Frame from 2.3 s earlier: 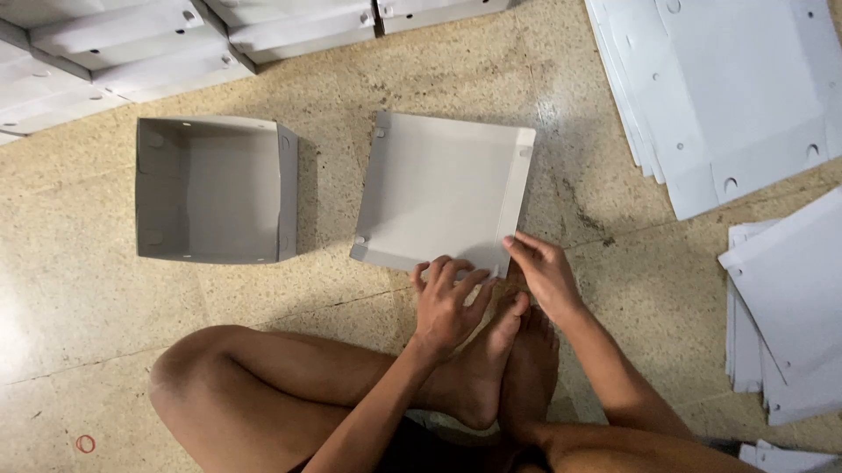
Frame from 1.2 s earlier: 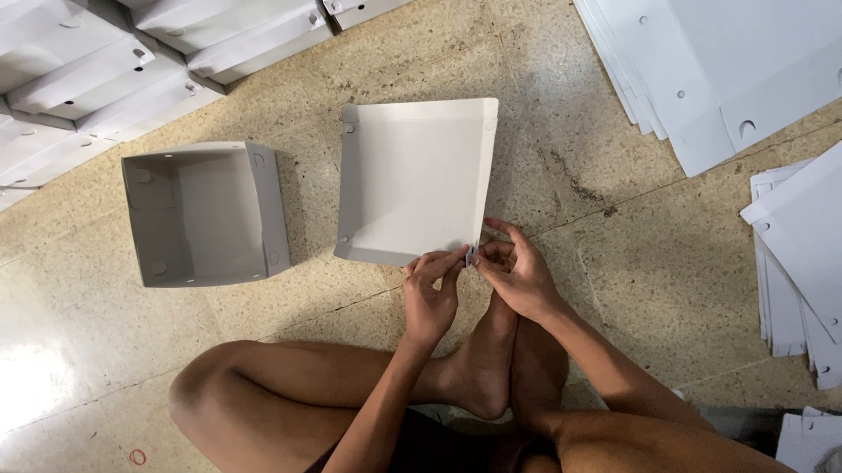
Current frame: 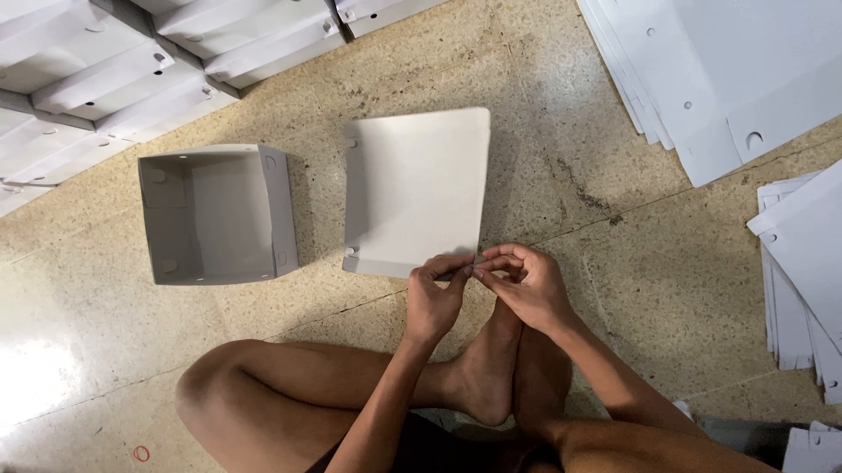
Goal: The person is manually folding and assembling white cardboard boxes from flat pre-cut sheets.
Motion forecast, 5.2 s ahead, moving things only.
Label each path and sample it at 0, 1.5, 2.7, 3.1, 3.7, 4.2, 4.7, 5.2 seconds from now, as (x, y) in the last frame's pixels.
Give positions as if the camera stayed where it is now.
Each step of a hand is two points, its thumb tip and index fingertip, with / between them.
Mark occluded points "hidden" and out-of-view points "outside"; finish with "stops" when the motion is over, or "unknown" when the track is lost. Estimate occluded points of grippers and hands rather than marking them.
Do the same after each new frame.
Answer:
shallow white cardboard box lid: (416, 192) (423, 269) (415, 276) (411, 276) (461, 263) (455, 300) (459, 308) (463, 320)
left hand: (470, 269)/(475, 259) (476, 221)/(474, 203) (483, 240)/(482, 231) (473, 231)/(475, 225) (527, 367)/(535, 333) (350, 246)/(365, 207) (344, 254)/(368, 232) (354, 243)/(379, 240)
right hand: (478, 274)/(485, 259) (502, 228)/(502, 224) (494, 233)/(492, 236) (491, 256)/(476, 228) (528, 237)/(526, 191) (526, 277)/(526, 206) (534, 239)/(518, 210) (532, 223)/(513, 219)

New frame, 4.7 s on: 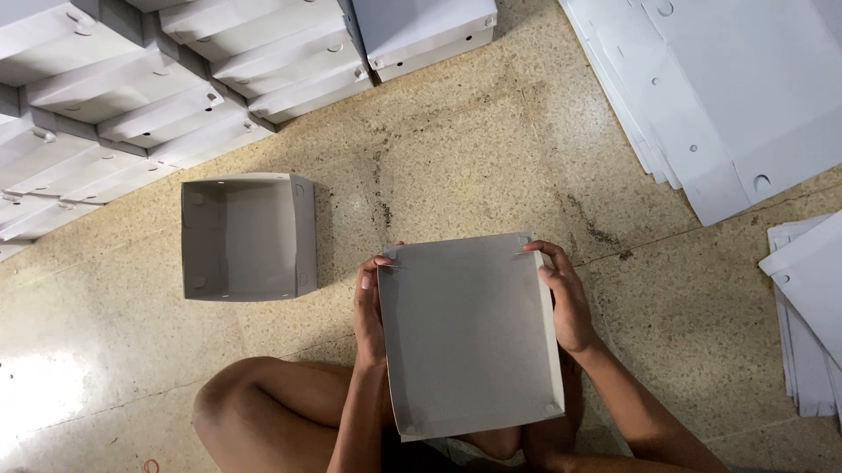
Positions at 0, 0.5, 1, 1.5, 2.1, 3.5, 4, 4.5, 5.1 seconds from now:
shallow white cardboard box lid: (471, 336) (474, 349) (474, 332) (443, 256) (437, 263) (431, 269) (430, 283) (464, 323) (471, 335)
left hand: (366, 278)/(389, 260) (374, 269)/(397, 268) (384, 247)/(386, 231) (512, 310)/(512, 289) (511, 330)/(508, 309) (504, 322)/(503, 313) (503, 340)/(504, 335) (512, 364)/(512, 347) (508, 295)/(503, 283)
right hand: (545, 274)/(530, 246) (544, 259)/(525, 254) (551, 249)/(534, 253) (520, 303)/(522, 302) (514, 321)/(516, 316) (510, 326)/(504, 312) (505, 333)/(513, 339) (509, 292)/(515, 259) (511, 293)/(511, 285)

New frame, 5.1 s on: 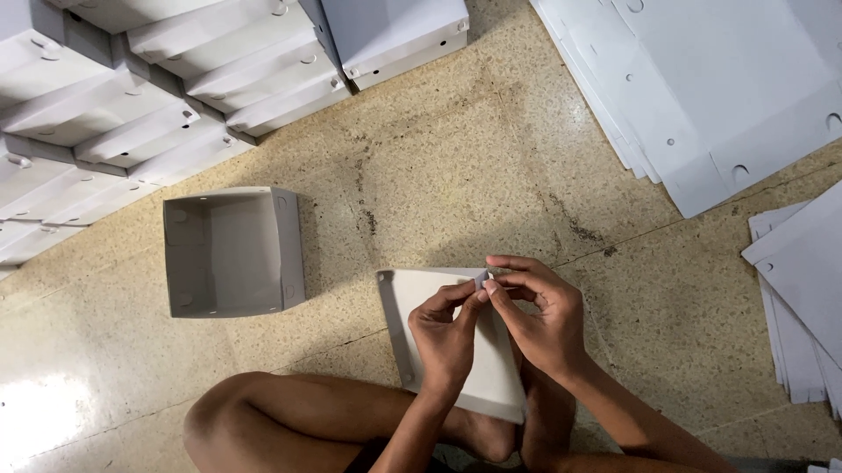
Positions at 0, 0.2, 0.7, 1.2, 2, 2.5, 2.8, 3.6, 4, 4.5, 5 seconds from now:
shallow white cardboard box lid: (450, 339) (447, 339) (446, 339) (441, 341) (446, 209) (446, 201) (448, 193) (484, 196) (497, 195) (416, 98) (385, 217)
deep white cardboard box base: (233, 252) (233, 252) (233, 252) (233, 252) (233, 252) (233, 252) (233, 252) (295, 232) (354, 217) (379, 224) (387, 237)
left hand: (486, 297)/(481, 284) (486, 298)/(484, 287) (477, 292)/(478, 289) (488, 293)/(482, 274) (441, 288)/(386, 245) (388, 259)/(337, 238) (444, 280)/(411, 252) (281, 285)/(228, 260) (362, 297)/(297, 258) (357, 290)/(319, 258) (377, 291)/(329, 260)
right hand: (488, 294)/(488, 287) (487, 296)/(489, 284) (476, 303)/(480, 287) (497, 311)/(475, 286) (511, 272)/(514, 250) (517, 266)/(524, 244) (511, 242)/(513, 198) (563, 193)/(572, 174) (567, 207)/(564, 203) (484, 129)/(487, 94) (440, 276)/(420, 256)

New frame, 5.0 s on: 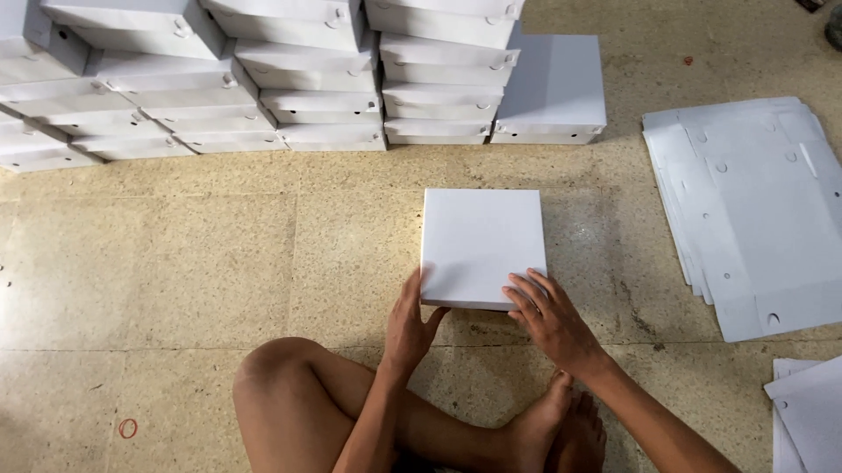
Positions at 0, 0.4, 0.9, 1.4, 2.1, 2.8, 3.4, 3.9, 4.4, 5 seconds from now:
shallow white cardboard box lid: (483, 246) (486, 247) (458, 264) (475, 315) (462, 354) (458, 374) (466, 278) (487, 268) (612, 119) (563, 51)
deep white cardboard box base: (482, 263) (530, 254) (496, 260) (507, 321) (495, 357) (494, 381) (497, 280) (537, 278) (612, 127) (553, 109)
left hand: (449, 306)/(423, 263) (457, 322)/(434, 282) (489, 350)/(475, 293) (427, 328)/(427, 277) (469, 321)/(447, 291) (459, 354)/(445, 300) (460, 348)/(471, 329) (512, 368)/(524, 331) (473, 315)/(462, 288) (469, 325)/(456, 298)
right hand: (512, 312)/(505, 288) (536, 315)/(561, 264) (512, 338)/(514, 295) (551, 311)/(550, 258) (512, 339)/(533, 272) (499, 355)/(504, 305) (499, 357)/(505, 326) (513, 353)/(556, 285) (692, 144)/(686, 128) (672, 57)/(655, 64)

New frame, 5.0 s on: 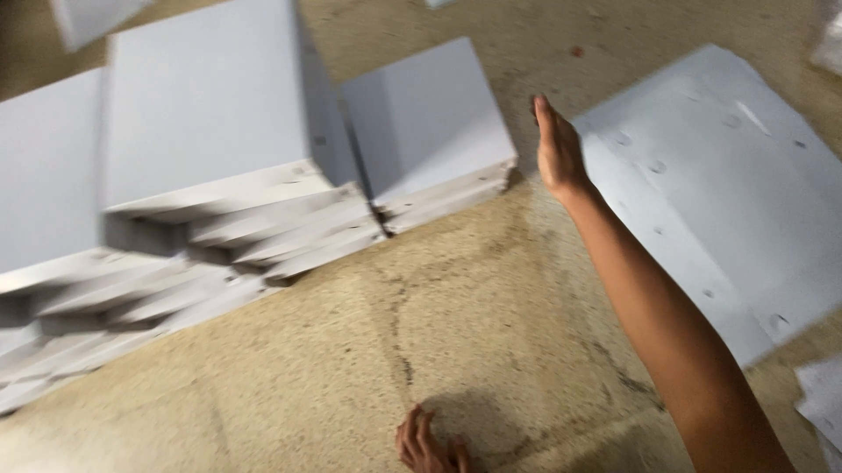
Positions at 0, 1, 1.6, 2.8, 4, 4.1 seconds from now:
pre-cut white cardboard sheet: (724, 197) (749, 209) outside (518, 431) (468, 432) (467, 430)
left hand: (459, 436)/(434, 414) (449, 430)/(431, 407) (464, 454)/(438, 424) outside outside outside
right hand: (544, 105)/(537, 99) (710, 283)/(713, 287) outside (634, 441)/(635, 384) outside outside

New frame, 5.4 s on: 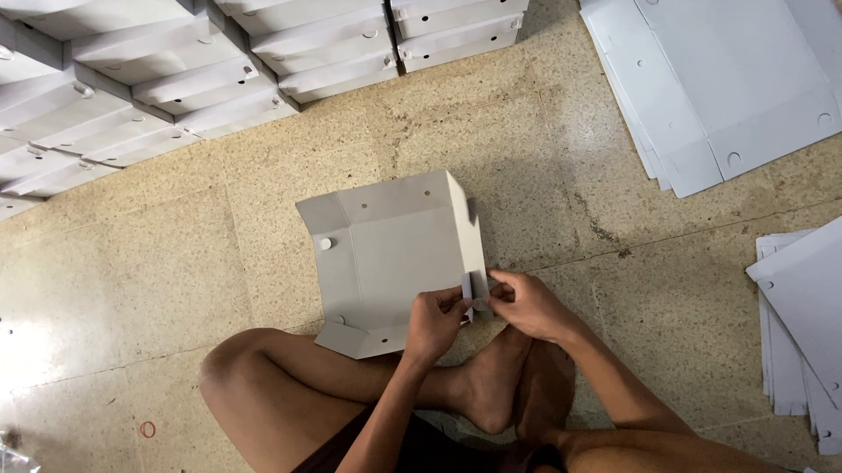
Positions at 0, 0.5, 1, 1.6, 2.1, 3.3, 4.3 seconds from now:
pre-cut white cardboard sheet: (397, 263) (390, 258) (390, 258) (401, 269) (402, 279) (402, 256) (427, 276)
left hand: (468, 301)/(463, 290) (460, 292)/(457, 286) (465, 296)/(467, 284) (452, 207)/(441, 217) (466, 254)/(472, 237) (481, 301)/(492, 289) (395, 202)/(397, 197)
right hand: (481, 302)/(486, 273) (473, 290)/(480, 275) (472, 293)/(477, 278) (483, 264)/(487, 255) (495, 247)/(497, 234) (525, 230)/(521, 221) (484, 241)/(472, 230)

